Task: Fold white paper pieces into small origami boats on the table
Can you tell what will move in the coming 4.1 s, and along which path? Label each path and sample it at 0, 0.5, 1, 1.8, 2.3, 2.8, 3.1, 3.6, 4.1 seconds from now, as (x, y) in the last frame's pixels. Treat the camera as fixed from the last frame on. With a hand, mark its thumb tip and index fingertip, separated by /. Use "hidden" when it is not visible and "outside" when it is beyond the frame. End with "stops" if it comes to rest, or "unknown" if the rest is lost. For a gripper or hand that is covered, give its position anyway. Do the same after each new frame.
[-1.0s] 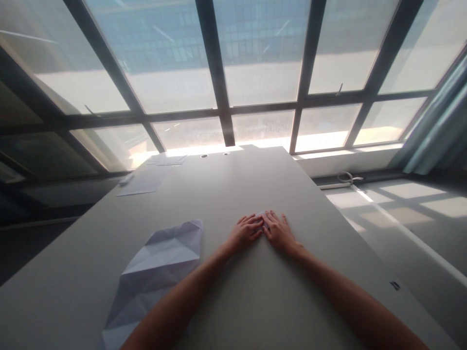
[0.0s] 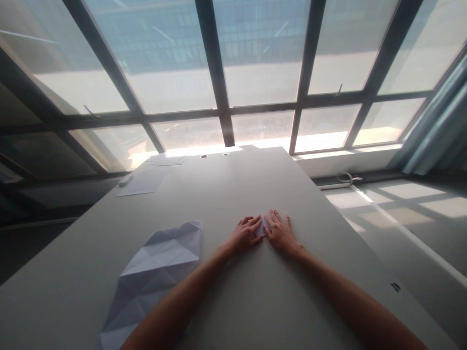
white origami paper boat: (262, 226) (262, 228) (263, 226) (262, 224) (260, 222) (260, 227) (260, 238) stops
left hand: (262, 238)/(265, 220) (263, 236)/(265, 219) (264, 236)/(267, 220) (259, 229)/(262, 217) (260, 228)/(258, 213) (263, 226)/(262, 222) (262, 227)/(257, 236) stops
right hand: (265, 227)/(264, 214) (265, 227)/(262, 215) (264, 228)/(264, 214) (261, 229)/(264, 214) (261, 229)/(263, 214) (260, 226)/(259, 215) (260, 226)/(263, 233) (260, 226)/(265, 234) (261, 225)/(267, 235)

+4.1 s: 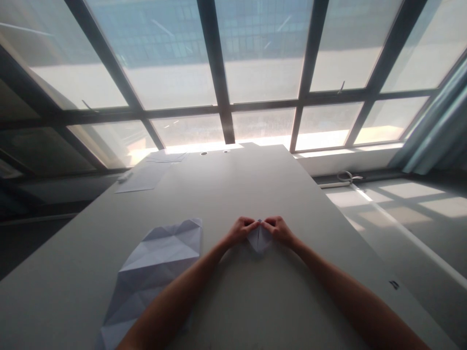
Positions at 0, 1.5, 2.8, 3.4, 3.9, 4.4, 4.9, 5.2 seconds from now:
white origami paper boat: (260, 237) (253, 210) (262, 236) (257, 222) (257, 212) (255, 217) (253, 212) (246, 211)
left hand: (261, 222)/(255, 234) (247, 212)/(247, 203) (244, 207)/(246, 209) (256, 216)/(258, 219) (260, 221)/(263, 225) (242, 205)/(243, 208) (259, 219)/(261, 225) (250, 212)/(250, 213)
right hand: (261, 223)/(266, 232) (273, 210)/(273, 210) (262, 236)/(267, 240) (256, 233)/(258, 236) (258, 228)/(262, 235) (259, 234)/(263, 237) (257, 229)/(260, 236) (259, 221)/(261, 230)

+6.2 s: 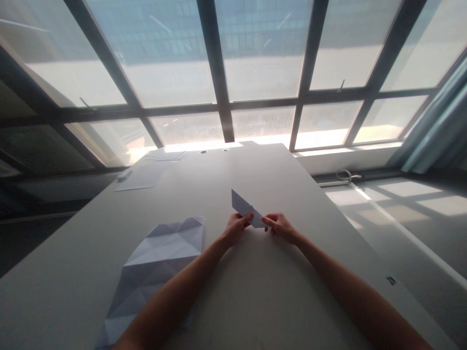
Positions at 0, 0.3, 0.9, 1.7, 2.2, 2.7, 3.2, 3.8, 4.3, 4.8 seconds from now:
white origami paper boat: (248, 211) (249, 216) (248, 221) (247, 211) (261, 226) (262, 222) stops
left hand: (253, 214)/(255, 214) (251, 211)/(252, 212) (233, 200)/(235, 202) (243, 206)/(243, 205) (260, 219)/(255, 206) (264, 222)/(262, 216) (267, 224)/(268, 217) (259, 221)/(260, 222) stops
right hand: (263, 219)/(263, 227) (260, 228)/(262, 234) (261, 229)/(267, 236) (264, 223)/(266, 232) (262, 222)/(266, 228) (262, 217)/(267, 225) (266, 212)/(265, 222) (264, 219)/(267, 221) (266, 218)/(270, 219) (265, 219)/(263, 213)

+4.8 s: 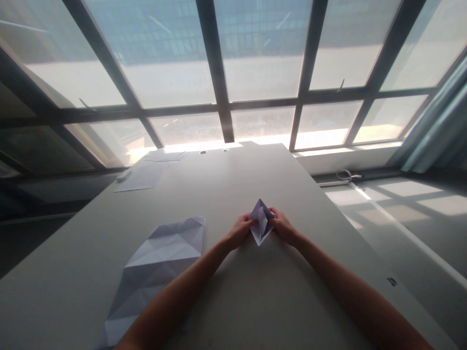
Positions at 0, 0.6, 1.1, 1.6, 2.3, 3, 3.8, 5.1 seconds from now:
white origami paper boat: (260, 222) (260, 226) (262, 223) (262, 223) (259, 220) (259, 219) (260, 220) (253, 192)
left hand: (261, 222)/(262, 221) (257, 227)/(260, 228) (259, 227)/(263, 225) (257, 224)/(260, 224) (255, 221)/(255, 217) (244, 210)/(247, 208) (254, 218)/(255, 216) (241, 211)/(243, 208)
right hand: (265, 219)/(263, 214) (264, 224)/(264, 219) (267, 224)/(264, 216) (267, 223)/(263, 216) (267, 222)/(265, 214) (262, 213)/(268, 217) (258, 213)/(262, 218) (253, 193)/(255, 189)

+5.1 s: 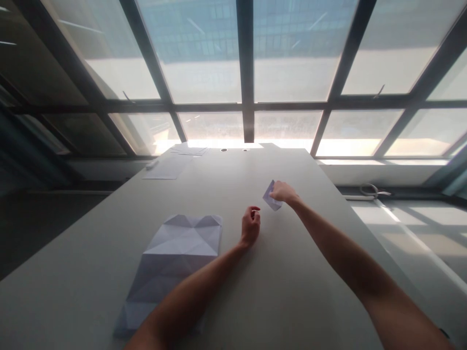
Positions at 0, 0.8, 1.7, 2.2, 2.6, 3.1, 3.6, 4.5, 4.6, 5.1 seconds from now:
white origami paper boat: (272, 196) (269, 182) stops
creased white paper sheet: (179, 260) (179, 260) (179, 260) (180, 265) (178, 266) (252, 258) (276, 256) stops
left hand: (258, 214)/(260, 211) (258, 216)/(260, 212) (214, 243)/(210, 227) (212, 244)/(210, 228) (211, 243)/(209, 227) (209, 247)/(209, 232) (264, 229)/(264, 217) (269, 235)/(271, 221) stops
right hand: (271, 197)/(273, 193) (276, 170)/(281, 168) (224, 235)/(223, 234) (220, 236)/(219, 238) (218, 238)/(216, 232) (277, 228)/(275, 225) (285, 224)/(279, 218) (282, 228)/(282, 215) stops

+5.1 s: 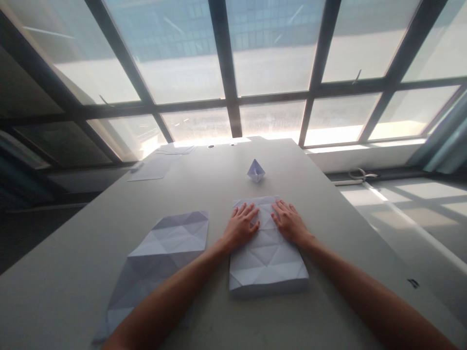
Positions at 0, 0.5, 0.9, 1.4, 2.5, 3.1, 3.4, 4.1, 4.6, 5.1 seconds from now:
creased white paper sheet: (265, 240) (265, 242) (265, 239) (267, 234) (265, 219) (267, 216) (265, 213) (268, 219) (264, 219) (264, 221)
left hand: (258, 223)/(260, 209) (258, 224)/(261, 210) (259, 223)/(261, 209) (264, 227)/(259, 207) (251, 213)/(255, 213) (245, 201)/(245, 201) (243, 199)/(239, 190) (257, 217)/(261, 206) (267, 226)/(267, 207) (266, 227)/(259, 207)
right hand: (274, 215)/(272, 205) (275, 219)/(273, 207) (272, 219)/(268, 207) (272, 216)/(269, 204) (278, 212)/(273, 212) (289, 198)/(288, 196) (287, 199)/(289, 193) (283, 204)/(283, 189) (264, 220)/(260, 207) (268, 217)/(272, 202)

